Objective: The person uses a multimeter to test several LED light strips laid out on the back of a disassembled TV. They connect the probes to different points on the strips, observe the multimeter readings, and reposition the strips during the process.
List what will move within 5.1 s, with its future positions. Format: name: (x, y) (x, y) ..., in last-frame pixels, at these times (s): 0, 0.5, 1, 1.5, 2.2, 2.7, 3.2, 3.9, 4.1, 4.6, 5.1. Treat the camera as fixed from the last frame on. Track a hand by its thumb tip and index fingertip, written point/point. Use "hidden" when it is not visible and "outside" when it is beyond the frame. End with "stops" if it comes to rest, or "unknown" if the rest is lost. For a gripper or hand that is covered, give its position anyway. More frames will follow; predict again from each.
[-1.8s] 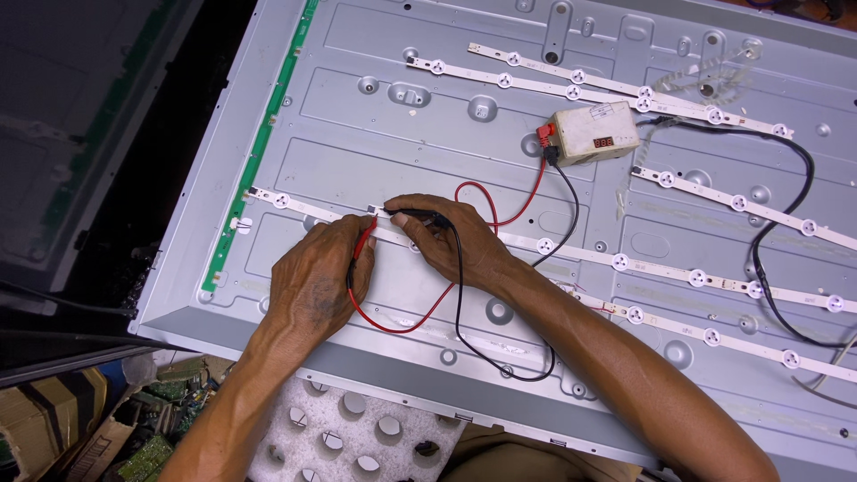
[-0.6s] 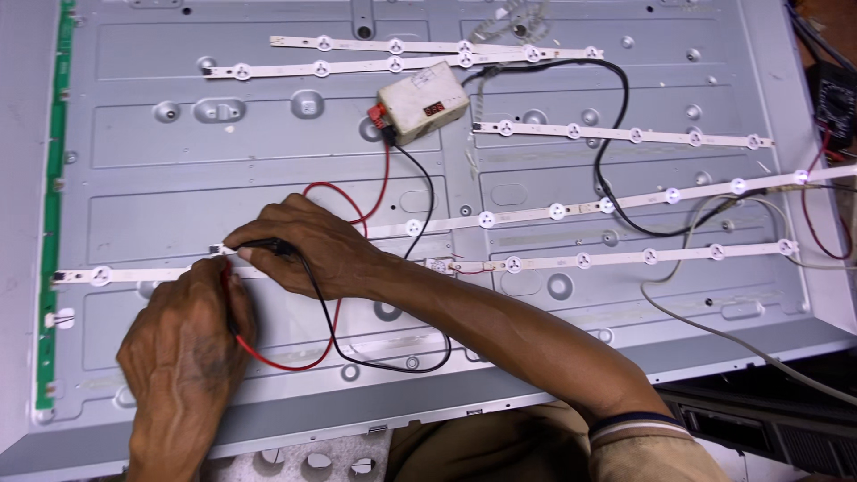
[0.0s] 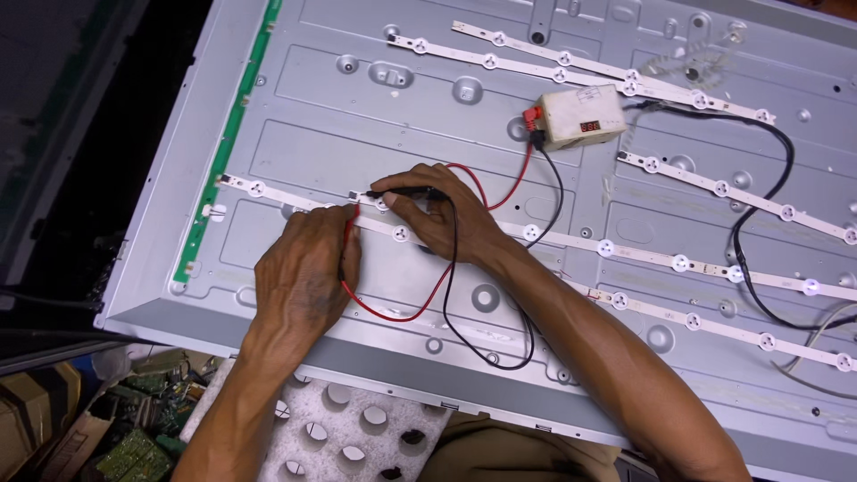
red test probe with lead: (351, 228) (352, 229) (441, 245) (602, 217) (620, 217) (622, 221) (617, 218) (623, 215) (626, 221) (602, 223) (576, 195)
black test probe with lead: (408, 193) (410, 192) (662, 208) (735, 263) (701, 259) (704, 260) (703, 260) (686, 239) (661, 231) (708, 252) (791, 260)
white LED strip: (536, 234) (536, 234) (536, 234) (514, 225) (516, 224) (511, 221) (506, 218) (497, 221) (503, 225) (497, 221) (489, 204)
white LED strip: (803, 285) (803, 285) (803, 285) outside outside outside outside outside (831, 297) (804, 292) (747, 267)
white LED strip: (750, 199) (750, 199) (750, 199) (750, 199) (750, 199) (750, 199) (750, 199) (750, 199) (750, 199) (750, 199) (796, 221)
left hand: (351, 233)/(355, 213) (350, 233)/(352, 216) (441, 249)/(453, 212) (601, 256)/(603, 239) (626, 247)/(614, 243) (629, 243)/(610, 246) (626, 242)/(605, 244) (616, 242)/(633, 238) (613, 252)/(635, 241) (607, 248)/(602, 251) (581, 216)/(574, 227)
right hand: (384, 199)/(373, 186) (380, 194)/(370, 184) (615, 189)/(593, 166) (717, 279)/(715, 252) (696, 268)/(684, 256) (683, 271)/(679, 258) (679, 269)/(679, 257) (674, 269)/(676, 224) (652, 270)/(648, 225) (666, 264)/(690, 230) (778, 223)/(755, 221)

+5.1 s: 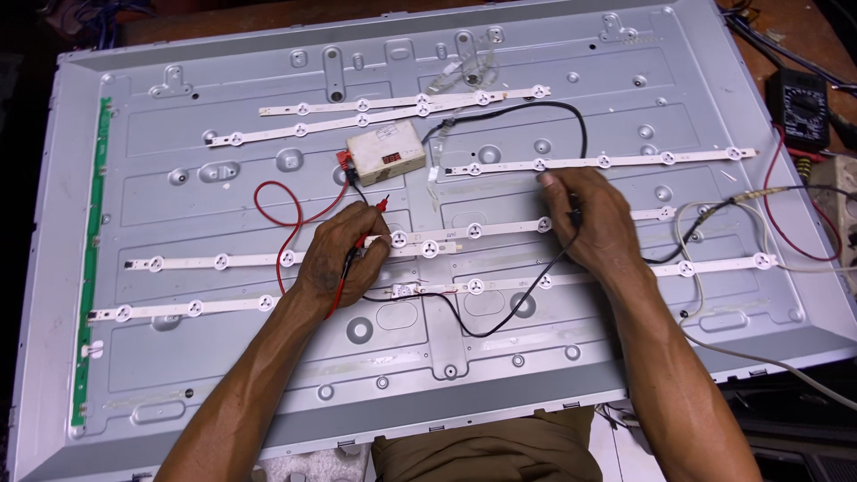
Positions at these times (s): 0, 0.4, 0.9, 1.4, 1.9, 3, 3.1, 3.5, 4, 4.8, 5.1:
red test probe with lead: (372, 221) (357, 224) (342, 213) (333, 200) (378, 222) (381, 227) (368, 216) (277, 258) (292, 262) (318, 242) (330, 244)
black test probe with lead: (570, 204) (600, 167) (565, 164) (588, 136) (390, 88) (455, 215) (438, 201) (343, 227) (347, 243) (376, 227) (379, 228)
white LED strip: (292, 258) (288, 256) (273, 249) (266, 246) (304, 252) (305, 266) (294, 267) (285, 270) (280, 264) (293, 268) (300, 268)
white LED strip: (522, 226) (487, 238) (480, 236) (484, 227) (520, 235) (528, 259) stops
white LED strip: (600, 162) (582, 163) (596, 172) (602, 152) (425, 102) (406, 127) stops
left hand: (386, 235)/(383, 246) (364, 240)/(360, 252) (345, 239)/(340, 249) (340, 231)/(337, 240) (386, 251)/(385, 256) (384, 249)/(396, 243) (376, 242)/(383, 236) (293, 282)/(295, 285) (303, 286)/(308, 278) (341, 269)/(335, 256) (356, 262)/(348, 261)
right hand: (543, 180)/(537, 182) (571, 150)/(558, 151) (547, 177)/(544, 162) (568, 153)/(568, 137) (384, 108)/(375, 99) (436, 244)/(428, 217) (427, 230)/(415, 206) (351, 250)/(334, 226) (348, 261)/(336, 235) (448, 262)/(436, 232) (473, 236)/(464, 207)

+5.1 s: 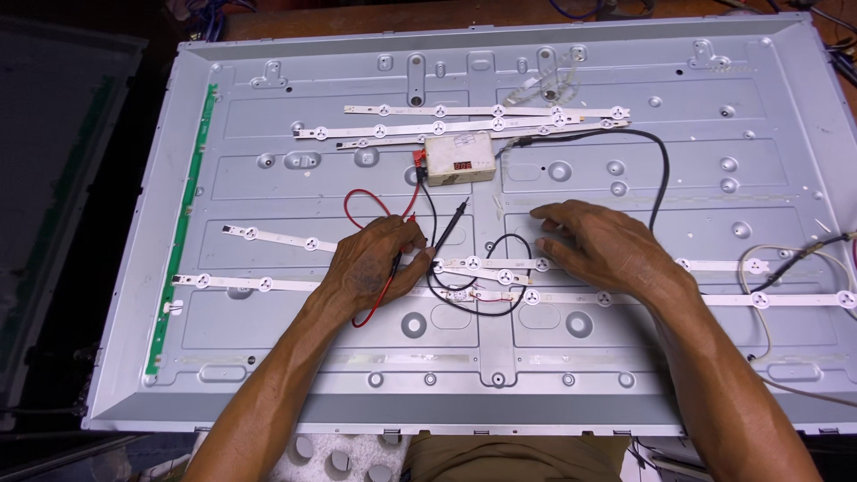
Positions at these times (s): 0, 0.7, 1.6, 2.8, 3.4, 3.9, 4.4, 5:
red test probe with lead: (404, 234) (413, 235) (443, 245) (439, 258) stops
black test probe with lead: (451, 225) (452, 226) (482, 259) stops
left hand: (426, 254)/(418, 252) (439, 267)/(425, 250) (450, 274)/(447, 265) stops
right hand: (545, 244)/(537, 216) (584, 220)/(581, 192) (604, 276)/(606, 268) (590, 267)/(597, 264) stops

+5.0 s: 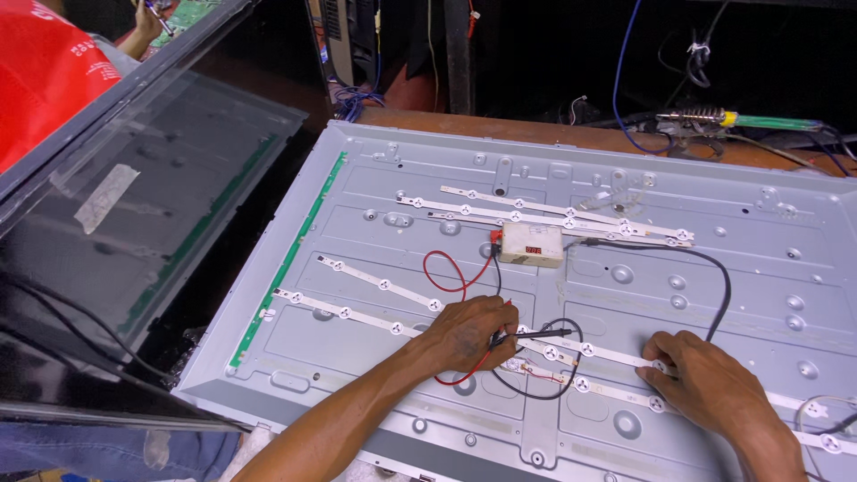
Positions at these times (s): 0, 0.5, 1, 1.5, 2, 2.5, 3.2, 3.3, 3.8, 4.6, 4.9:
red test probe with lead: (503, 319) (506, 297) (463, 272) (434, 240) (495, 279) (507, 287) (507, 292) (507, 291) (508, 293) (500, 291) (514, 302)
black test probe with lead: (544, 333) (546, 319) (511, 280) (482, 216) (542, 293) (549, 310) (547, 307) (546, 306) (549, 307) (548, 306) (556, 304)
white LED strip: (653, 366) (656, 360) (637, 352) (616, 333) (603, 341) stops
left hand: (506, 340)/(507, 334) (511, 316)/(513, 317) (476, 281)/(476, 281) (450, 240)/(452, 243) (508, 297)/(514, 286) (514, 308)/(524, 296) (512, 315)/(522, 303) (512, 316)/(522, 303) (513, 317)/(523, 305) (507, 317)/(514, 302) (524, 339)/(529, 320)
right hand: (647, 369)/(654, 369) (649, 363)/(653, 359) (649, 361)/(645, 354) (631, 345)/(622, 337) (578, 343)/(571, 332) (589, 385)/(588, 368) (582, 394)/(590, 373) (582, 393)/(590, 372) (581, 393)/(590, 376) (583, 382)/(593, 374) (587, 372)/(595, 367)

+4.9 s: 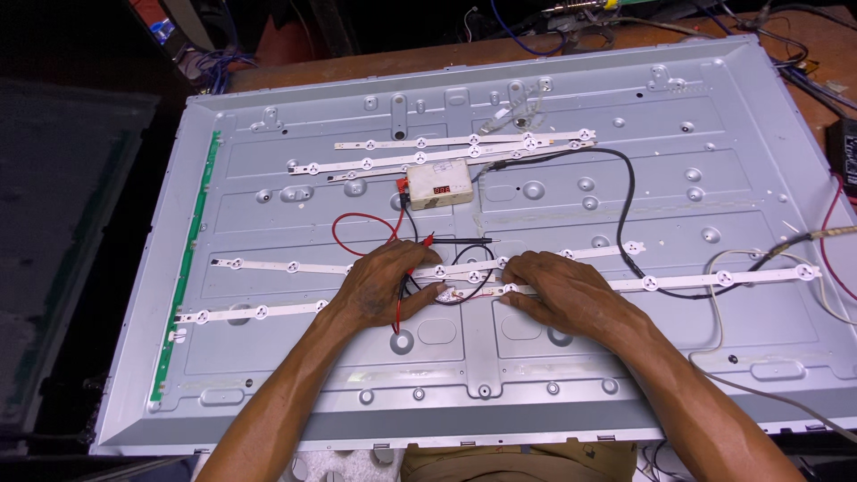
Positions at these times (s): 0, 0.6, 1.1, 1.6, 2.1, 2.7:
red test probe with lead: (420, 250) (423, 251) (423, 251) (423, 252) (401, 225) (402, 226)
black test probe with lead: (462, 241) (464, 239) (464, 240) (464, 240) (425, 222) (432, 219)
white LED strip: (525, 261) (525, 261) (525, 261) (525, 261) (473, 230) (480, 224)
long spliced white LED strip: (453, 295) (454, 292) (454, 293) (455, 294) (440, 283) (433, 329)
left hand: (439, 285)/(440, 264) (439, 284)/(443, 266) (439, 284)/(442, 265) (438, 285)/(442, 266) (406, 244)/(419, 228) (415, 242)/(423, 228)
right hand: (506, 298)/(514, 290) (507, 297)/(512, 288) (508, 296)/(511, 287) (507, 296)/(510, 286) (504, 284)/(504, 276) (498, 338)/(499, 332)

